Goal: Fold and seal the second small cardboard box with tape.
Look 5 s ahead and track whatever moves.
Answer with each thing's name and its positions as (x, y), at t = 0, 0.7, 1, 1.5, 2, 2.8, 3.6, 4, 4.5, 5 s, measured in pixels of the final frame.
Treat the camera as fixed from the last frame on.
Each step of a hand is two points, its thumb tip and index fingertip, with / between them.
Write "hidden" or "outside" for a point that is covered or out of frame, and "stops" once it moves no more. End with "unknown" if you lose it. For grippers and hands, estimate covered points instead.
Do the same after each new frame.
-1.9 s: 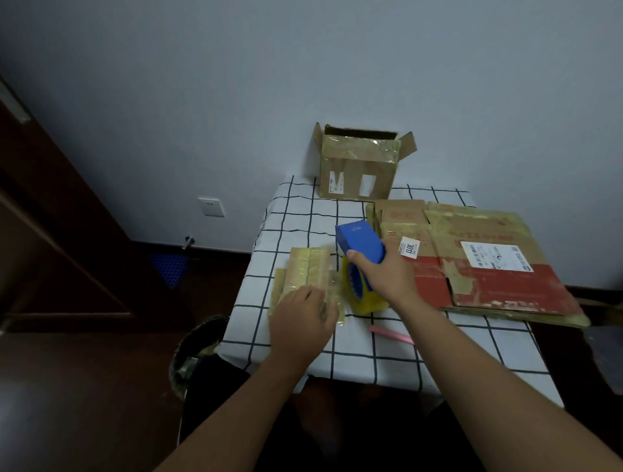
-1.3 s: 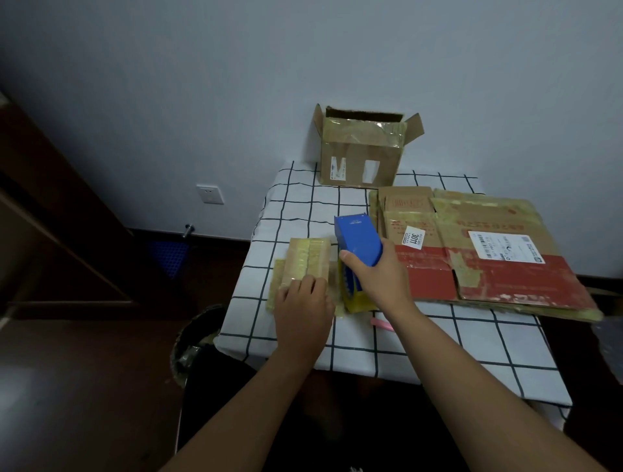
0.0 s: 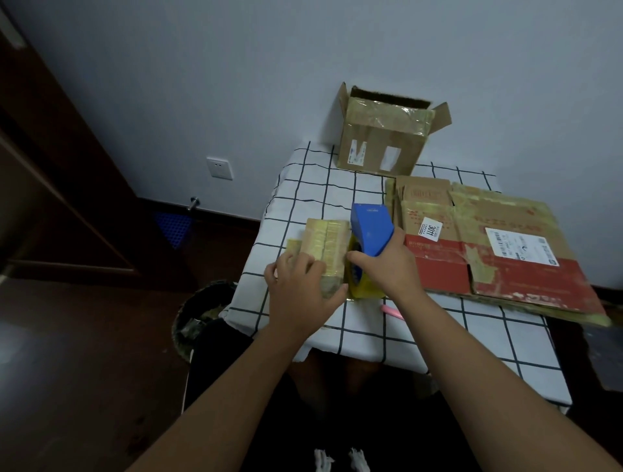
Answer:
left hand: (343, 287)/(321, 276) (331, 280)/(313, 271) (330, 278)/(314, 276) (334, 280)/(314, 272) (336, 284)/(315, 272) (342, 279)/(316, 274) (330, 284)/(317, 271) (340, 281)/(316, 273) (340, 279)/(322, 275) (310, 278)/(310, 258)

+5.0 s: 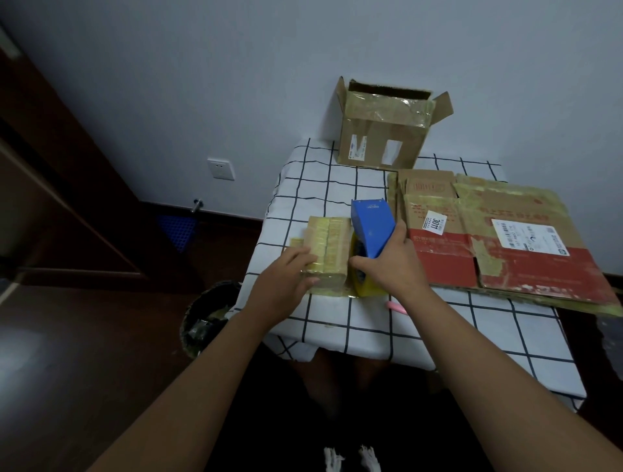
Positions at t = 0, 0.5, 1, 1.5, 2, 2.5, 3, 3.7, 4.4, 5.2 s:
small brown cardboard box: (327, 252) (326, 253) (325, 253) (328, 253) (328, 250) (328, 245) (251, 200) (304, 201) (310, 189) (302, 166)
blue tape dispenser with yellow tape: (372, 241) (370, 241) (369, 241) (369, 241) (368, 241) (369, 243) (360, 242) (346, 279) stops
left hand: (314, 277)/(313, 256) (306, 275)/(310, 256) (294, 276)/(300, 270) (298, 267)/(304, 270) (335, 286)/(306, 262) (347, 280)/(320, 266) (216, 205)/(219, 198) (255, 215)/(281, 224) (272, 220)/(284, 214) (299, 196)/(296, 188)
right hand: (351, 261)/(395, 220) (344, 261)/(402, 214) (344, 260)/(385, 208) (347, 262)/(386, 209) (343, 260)/(388, 209) (365, 236)/(389, 206) (338, 259)/(337, 219) (332, 222)/(336, 195) (355, 202)/(359, 194) (311, 199)/(320, 191)

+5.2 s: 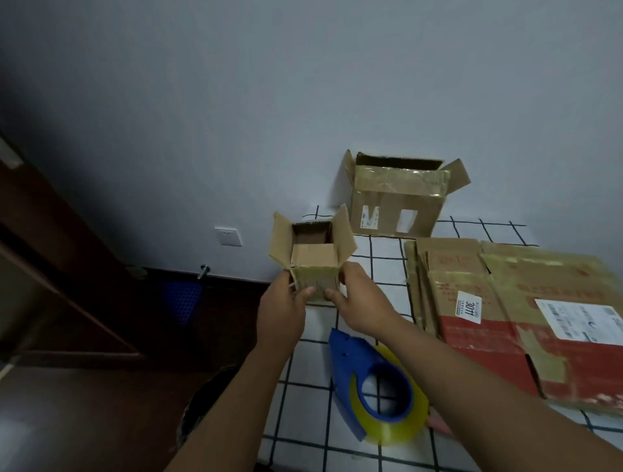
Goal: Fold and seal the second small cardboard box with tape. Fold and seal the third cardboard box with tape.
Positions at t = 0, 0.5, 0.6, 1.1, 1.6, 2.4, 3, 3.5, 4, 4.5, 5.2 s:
small brown cardboard box: (313, 258) (323, 236) (318, 227) (328, 206) stops
blue tape dispenser with yellow tape: (376, 388) (376, 388) (376, 388) (376, 388) (376, 388) (376, 388) (378, 377) (460, 436) outside outside outside
red and brown cardboard box: (531, 321) (531, 321) (531, 321) (531, 321) (531, 321) (531, 321) (531, 321) (531, 321) (531, 321) (526, 310) (376, 250)
left hand: (311, 287)/(307, 280) (316, 260)/(313, 253) (312, 250)/(310, 243) (317, 226)/(313, 223) (320, 278)/(313, 266) (441, 325)/(426, 311) (289, 350)/(283, 337) (408, 320)/(403, 304) (523, 380)/(506, 344) (497, 336)/(475, 303) (309, 284)/(310, 262)
right hand: (325, 290)/(334, 278) (343, 298)/(358, 270) (344, 299)/(359, 271) (344, 302)/(359, 271) (342, 295)/(360, 268) (519, 356)/(513, 336) (352, 403)/(344, 350) outside/(432, 409) outside/(574, 460) (565, 402)/(568, 385) (508, 264)/(557, 246)

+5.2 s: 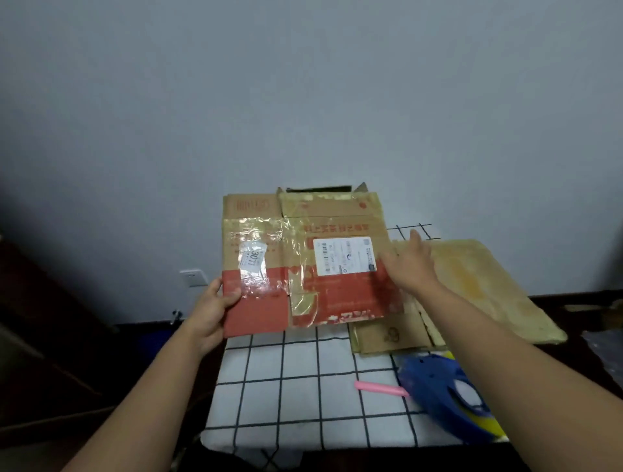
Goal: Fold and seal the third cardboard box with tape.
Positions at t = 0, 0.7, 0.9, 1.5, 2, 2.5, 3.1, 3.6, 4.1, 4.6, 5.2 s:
red and brown cardboard box: (310, 263) (251, 294) (248, 298) (276, 307) (278, 324) (268, 326) (270, 327) (273, 336) (273, 338) stops
left hand: (242, 292)/(242, 276) (165, 335)/(151, 312) (169, 344)/(160, 316) (206, 339)/(205, 317) (187, 338)/(212, 338) (176, 333)/(191, 310) (215, 326)/(163, 282) (221, 315)/(212, 279) (253, 354)/(238, 293) (252, 336)/(240, 291) (238, 323)/(240, 292)
right hand: (380, 251)/(414, 234) (319, 261)/(321, 261) (319, 247)/(315, 257) (312, 281)/(319, 278) (308, 355)/(335, 303) (306, 325)/(317, 282) (310, 304)/(315, 281) (284, 307)/(275, 245) (273, 353)/(265, 289) (275, 351)/(268, 287) (255, 310)/(243, 289)

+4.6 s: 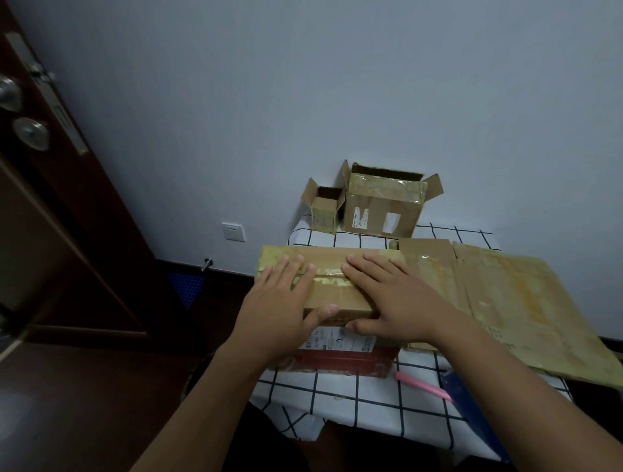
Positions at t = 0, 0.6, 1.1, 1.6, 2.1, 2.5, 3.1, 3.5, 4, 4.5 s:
blue tape dispenser with yellow tape: (469, 411) (469, 411) (469, 411) (469, 411) (560, 445) (579, 442) (483, 286) (370, 277) (369, 273) (357, 262)
red and brown cardboard box: (331, 309) (333, 312) (333, 312) (337, 311) (337, 317) (342, 326) (339, 320) stops
left hand: (337, 305)/(315, 256) (318, 289)/(314, 258) (332, 278)/(330, 245) (331, 282)/(330, 252) (331, 284)/(327, 264) (357, 336)/(335, 264) (346, 308)/(339, 264) (307, 258)/(316, 232) (315, 252)/(321, 253) (304, 238)/(312, 237)
right hand: (344, 325)/(342, 260) (329, 279)/(316, 255) (336, 281)/(330, 249) (419, 286)/(422, 272) (479, 418)/(506, 380) (494, 406)/(519, 356) (400, 280)/(407, 214) (366, 288)/(357, 229) (367, 291)/(357, 230) (349, 236)/(337, 210)

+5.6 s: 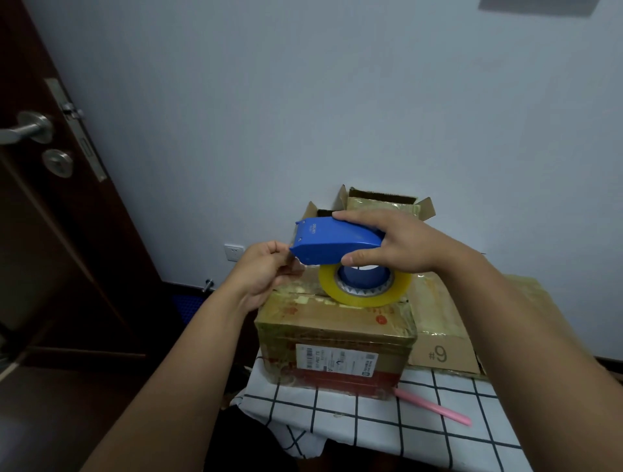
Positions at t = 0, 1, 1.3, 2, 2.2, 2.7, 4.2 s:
blue tape dispenser with yellow tape: (350, 258) (344, 262) (332, 268) (323, 273) (326, 272) (332, 271) (394, 276)
left hand: (293, 254)/(298, 255) (250, 261)/(250, 265) (247, 274)/(248, 278) (264, 289)/(257, 282) (254, 283)/(261, 279) (301, 311)/(285, 269) (321, 307)/(297, 270)
right hand: (338, 253)/(330, 210) (332, 256)/(315, 220) (320, 266)/(303, 231) (312, 269)/(298, 233) (311, 268)/(299, 232) (312, 265)/(301, 226) (349, 269)/(336, 241)

